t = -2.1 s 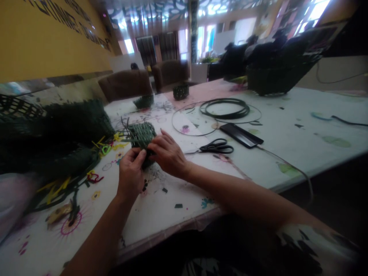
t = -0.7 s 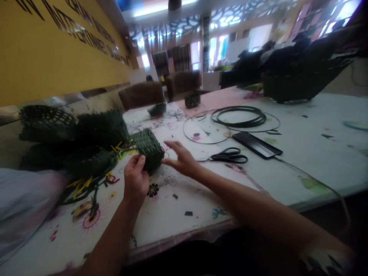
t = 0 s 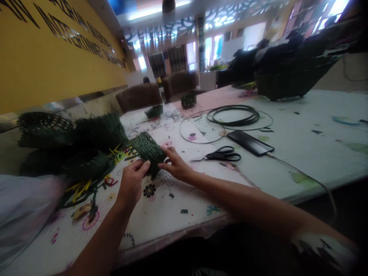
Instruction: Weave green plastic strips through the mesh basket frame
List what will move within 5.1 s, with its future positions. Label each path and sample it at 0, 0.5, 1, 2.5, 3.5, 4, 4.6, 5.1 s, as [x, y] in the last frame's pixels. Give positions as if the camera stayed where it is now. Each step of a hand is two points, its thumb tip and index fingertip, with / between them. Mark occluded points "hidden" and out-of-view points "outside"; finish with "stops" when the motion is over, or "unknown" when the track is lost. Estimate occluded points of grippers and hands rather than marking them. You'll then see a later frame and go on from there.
small green woven basket: [147, 152] [150, 152] [151, 152] [153, 151] [156, 149] [153, 152] [130, 165] [136, 161]
left hand: [154, 161]/[152, 165] [152, 157]/[152, 152] [153, 158]/[152, 152] [156, 156]/[149, 151] [153, 154]/[151, 151] [159, 156]/[155, 155] [132, 169]/[129, 168] [141, 168]/[137, 167]
right hand: [156, 166]/[156, 146] [157, 163]/[158, 145] [158, 163]/[158, 145] [162, 153]/[160, 151] [161, 153]/[162, 151] [160, 156]/[159, 150] [210, 156]/[207, 152] [218, 166]/[212, 155]

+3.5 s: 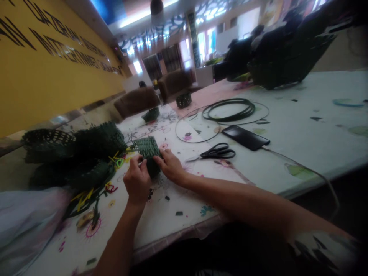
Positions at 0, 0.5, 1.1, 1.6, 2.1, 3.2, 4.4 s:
small green woven basket: [148, 154] [145, 158] [122, 173] [128, 168] [140, 162] [137, 163] [136, 160]
black-handled scissors: [213, 153] [213, 153] [208, 156] [212, 157] [215, 161] [181, 167] [174, 168]
left hand: [144, 160]/[142, 157] [148, 162]/[146, 161] [123, 177]/[122, 175] [131, 175]/[131, 173] [151, 169]/[147, 170] [147, 167]/[144, 170] [149, 163]/[146, 162]
right hand: [154, 157]/[155, 155] [152, 161]/[152, 155] [203, 155]/[201, 151] [212, 165]/[206, 153] [220, 166]/[217, 161] [194, 177]/[182, 160] [184, 177]/[177, 164]

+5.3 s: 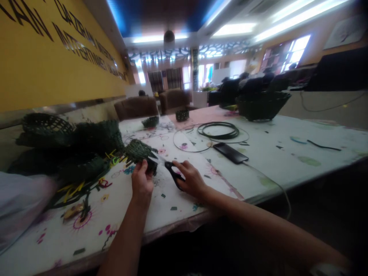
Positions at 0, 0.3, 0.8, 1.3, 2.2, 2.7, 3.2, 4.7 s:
small green woven basket: [141, 155] [141, 155] [140, 155] [142, 156] [146, 156] [149, 157] [142, 161] [153, 162]
black-handled scissors: [170, 167] [169, 166] [167, 160] [169, 151] [172, 170] [178, 167] [193, 160] [200, 161]
left hand: [146, 160]/[145, 158] [145, 159]/[143, 159] [141, 159]/[139, 157] [145, 158]/[142, 157] [146, 155]/[146, 156] [152, 153]/[149, 157] [143, 160]/[139, 165] [148, 163]/[149, 162]
right hand: [179, 177]/[173, 162] [177, 173]/[172, 161] [178, 165]/[168, 156] [180, 152]/[167, 150] [182, 177]/[175, 167] [189, 173]/[181, 164] [198, 164]/[195, 163] [152, 150]/[155, 140]

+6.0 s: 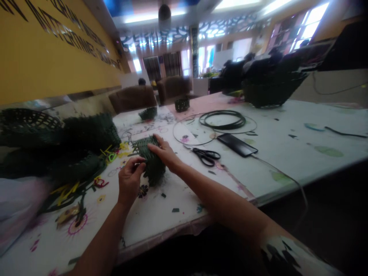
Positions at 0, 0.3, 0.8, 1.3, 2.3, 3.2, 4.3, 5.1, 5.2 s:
small green woven basket: [149, 159] [148, 158] [148, 159] [148, 159] [146, 158] [144, 163] [133, 169] stops
left hand: [146, 163]/[145, 161] [143, 162]/[142, 160] [142, 161]/[142, 160] [145, 163]/[143, 161] [148, 160]/[148, 160] [152, 173]/[150, 168] [136, 184]/[136, 180] [135, 187]/[135, 185] [135, 187]/[134, 185]
right hand: [148, 147]/[153, 134] [153, 159]/[151, 135] [151, 158]/[148, 136] [150, 159]/[151, 138] [149, 158]/[148, 137] [160, 137]/[157, 145] [149, 172]/[148, 178] [145, 173]/[139, 173] [144, 174]/[138, 173]

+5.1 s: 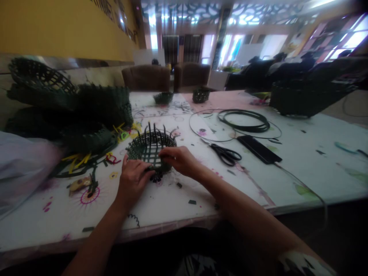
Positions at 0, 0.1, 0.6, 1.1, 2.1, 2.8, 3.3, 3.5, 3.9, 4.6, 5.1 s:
small green woven basket: [152, 152] [151, 152] [153, 163] [148, 168] [146, 169] [147, 167] [147, 164] [147, 167] [145, 168] [142, 173] [143, 172]
left hand: [153, 171]/[152, 169] [153, 171]/[152, 168] [154, 196]/[155, 191] [161, 198]/[166, 195] [161, 197]/[164, 195] [161, 185]/[161, 188] [161, 183]/[161, 185] [161, 183]/[162, 184] [163, 183]/[163, 184] [163, 184]/[163, 183] [159, 182]/[162, 182]
right hand: [164, 158]/[158, 158] [164, 159]/[157, 157] [176, 183]/[172, 189] [176, 191]/[176, 191] [173, 190]/[172, 190] [173, 187]/[172, 186] stops

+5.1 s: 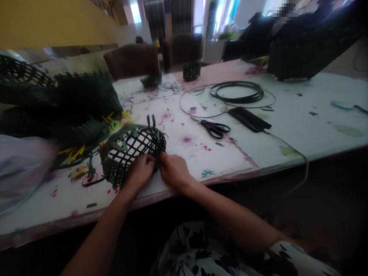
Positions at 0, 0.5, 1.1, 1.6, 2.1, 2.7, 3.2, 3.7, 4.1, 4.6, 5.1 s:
small green woven basket: [133, 154] [134, 155] [130, 156] [123, 157] [127, 158] [129, 158] [128, 159] [127, 160] stops
right hand: [164, 164]/[162, 162] [164, 164]/[162, 162] [164, 162]/[162, 162] [160, 161]/[165, 161] [157, 164]/[159, 167] [158, 164]/[160, 166] [156, 166]/[157, 166] [154, 164]/[159, 167] [156, 163]/[160, 166] [155, 162]/[159, 165] [156, 165]/[156, 168]

